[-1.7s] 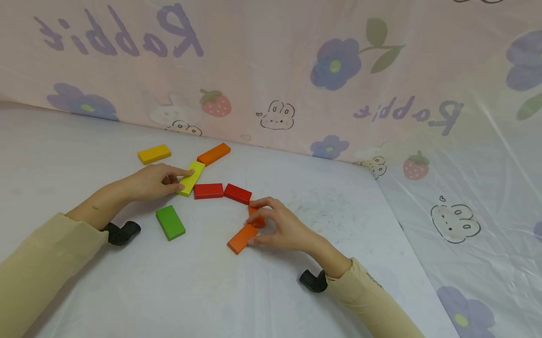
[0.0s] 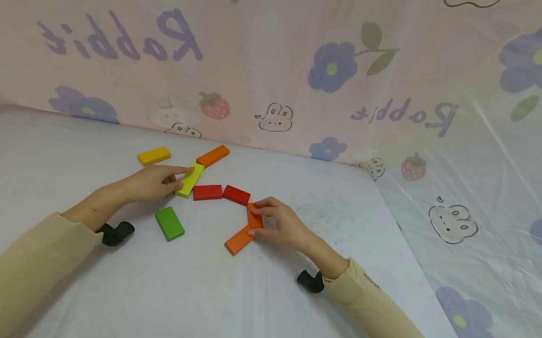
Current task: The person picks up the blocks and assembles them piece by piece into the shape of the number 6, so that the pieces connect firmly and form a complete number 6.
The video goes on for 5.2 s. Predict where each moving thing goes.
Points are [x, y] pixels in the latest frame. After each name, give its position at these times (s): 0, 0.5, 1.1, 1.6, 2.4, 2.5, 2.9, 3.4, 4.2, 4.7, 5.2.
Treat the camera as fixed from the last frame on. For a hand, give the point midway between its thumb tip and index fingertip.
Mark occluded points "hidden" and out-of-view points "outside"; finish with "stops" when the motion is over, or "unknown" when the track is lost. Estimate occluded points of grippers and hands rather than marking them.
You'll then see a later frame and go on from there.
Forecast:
green block: [169, 223] [169, 223] [170, 224] [180, 227] [201, 230] [202, 231] [206, 236] stops
left hand: [187, 180] [176, 197] [173, 222] [178, 229] [199, 232] [201, 233] [204, 238] [207, 239] [202, 229] [176, 191] [164, 180]

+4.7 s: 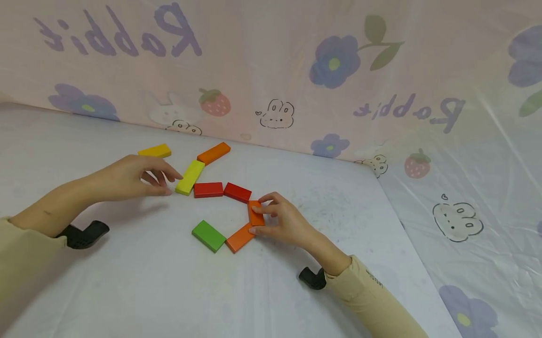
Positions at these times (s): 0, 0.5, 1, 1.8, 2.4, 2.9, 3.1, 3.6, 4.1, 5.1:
golden yellow block: [155, 152] [155, 152] [155, 152] [155, 152] [156, 152] [157, 157] [156, 161] [153, 168] [155, 176] [166, 192]
left hand: [176, 189] [164, 178] [160, 169] [159, 152] [160, 152] [160, 157] [159, 162] [154, 171] [158, 180] [169, 197]

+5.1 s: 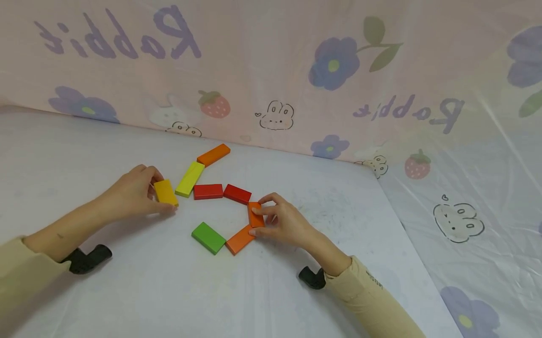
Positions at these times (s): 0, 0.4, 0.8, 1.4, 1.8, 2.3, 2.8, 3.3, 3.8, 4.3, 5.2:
golden yellow block: [165, 193] [172, 204] [178, 208] [185, 209] stops
left hand: [169, 198] [175, 209] [183, 214] [189, 214] [190, 214] [187, 208] [189, 197] stops
right hand: [253, 223] [253, 223] [253, 223] [253, 223] [253, 223] [253, 223] [253, 223] [252, 222] [248, 216] [220, 225] [206, 234]

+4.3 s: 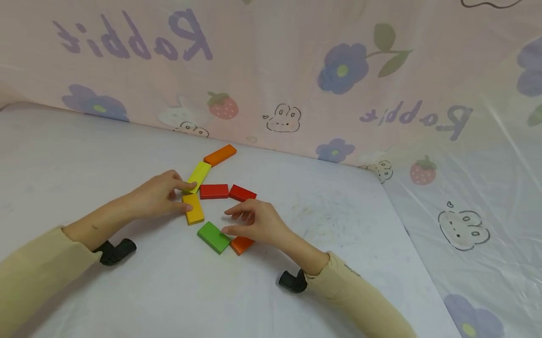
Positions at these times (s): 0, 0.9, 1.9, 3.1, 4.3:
right hand: [227, 225] [213, 234] [246, 228] [252, 238] unknown

